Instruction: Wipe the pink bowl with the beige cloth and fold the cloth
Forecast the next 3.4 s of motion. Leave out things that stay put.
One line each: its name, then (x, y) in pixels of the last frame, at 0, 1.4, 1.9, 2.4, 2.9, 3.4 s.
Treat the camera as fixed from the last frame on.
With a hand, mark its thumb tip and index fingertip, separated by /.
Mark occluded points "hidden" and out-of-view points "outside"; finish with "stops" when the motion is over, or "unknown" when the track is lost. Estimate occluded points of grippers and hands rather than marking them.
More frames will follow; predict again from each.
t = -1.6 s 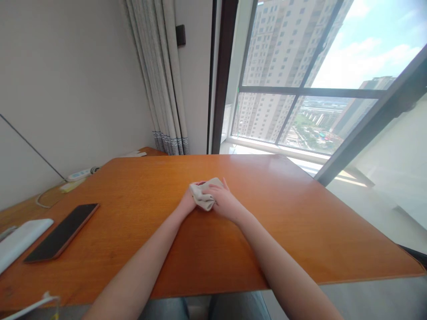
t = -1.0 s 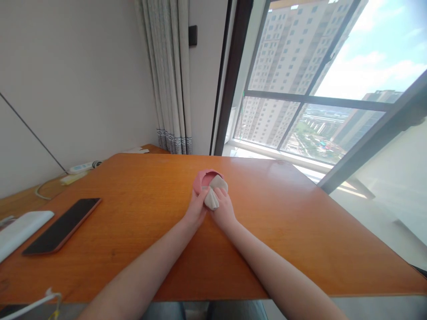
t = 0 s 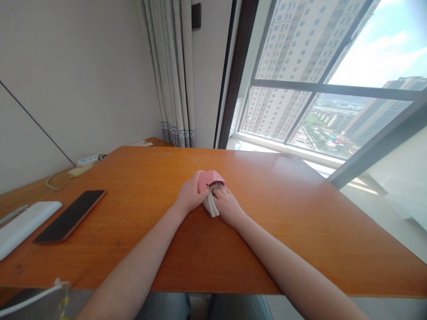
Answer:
left hand: (209, 188)/(206, 174) (210, 186)/(201, 167) (211, 185)/(195, 170) (212, 185)/(200, 169) (209, 188)/(206, 171) (206, 181)/(200, 172)

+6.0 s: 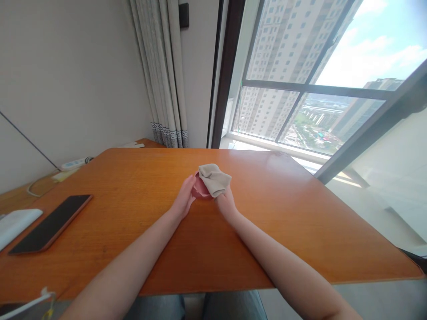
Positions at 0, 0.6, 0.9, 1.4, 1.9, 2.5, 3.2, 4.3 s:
pink bowl: (202, 187) (190, 181) (207, 198) (198, 181) (196, 180) (194, 185) (193, 183) (193, 181)
beige cloth: (215, 180) (206, 185) (217, 182) (216, 181) (211, 183) (208, 184) (206, 185) (228, 172)
left hand: (197, 178)/(200, 173) (195, 176)/(196, 174) (201, 181)/(209, 182) (206, 186)/(203, 172) (198, 178)/(200, 171) (195, 176)/(200, 172) (193, 176)/(197, 170) (186, 175)/(192, 172)
right hand: (213, 184)/(212, 173) (205, 190)/(206, 177) (216, 180)/(214, 178) (211, 185)/(213, 173) (208, 187)/(211, 173) (206, 191)/(208, 175) (205, 194)/(202, 181) (227, 178)/(220, 181)

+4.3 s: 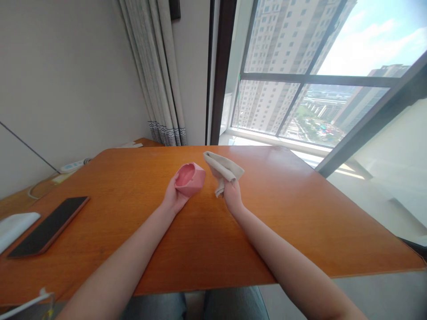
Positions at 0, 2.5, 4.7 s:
pink bowl: (189, 180) (203, 193) hidden
beige cloth: (224, 169) (213, 174) (216, 175)
left hand: (182, 174)/(188, 170) (197, 180)/(201, 178) unknown
right hand: (223, 175)/(216, 178) (213, 178)/(210, 172) (212, 179)/(209, 173)

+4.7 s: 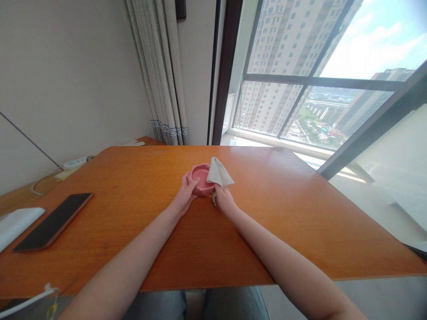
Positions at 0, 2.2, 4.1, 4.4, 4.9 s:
beige cloth: (219, 175) (218, 184) (224, 183) (220, 183) (202, 196)

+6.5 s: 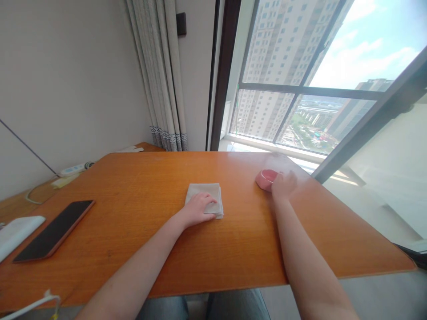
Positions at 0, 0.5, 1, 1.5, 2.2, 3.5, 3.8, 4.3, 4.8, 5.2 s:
beige cloth: (205, 198) (208, 199) (207, 188) (207, 196) (202, 194) stops
left hand: (215, 218)/(217, 205) (201, 187)/(201, 190) (174, 183)/(168, 178) (210, 200)/(210, 193) (179, 192)/(173, 190) (207, 198)/(213, 192) (201, 197)/(209, 194) (199, 200)/(204, 188) (197, 202)/(204, 190) (200, 204)/(205, 191)

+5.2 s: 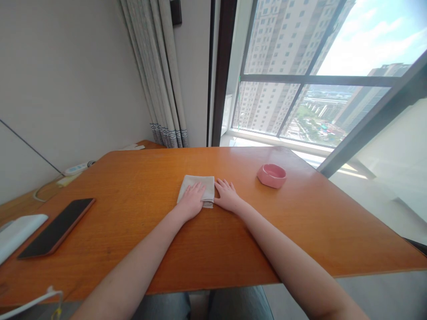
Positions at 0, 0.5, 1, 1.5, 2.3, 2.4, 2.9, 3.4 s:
beige cloth: (199, 189) (202, 191) (227, 192) (283, 209) (297, 210) stops
left hand: (200, 200)/(205, 187) (204, 191)/(202, 180) (205, 196)/(207, 183) (202, 196)/(203, 186) (201, 193)/(202, 185) stops
right hand: (211, 199)/(212, 183) (212, 200)/(213, 183) (203, 195)/(205, 184) (256, 210)/(256, 195) (206, 188)/(202, 181) (205, 188)/(201, 184) (203, 187)/(200, 187) (213, 185)/(209, 181)

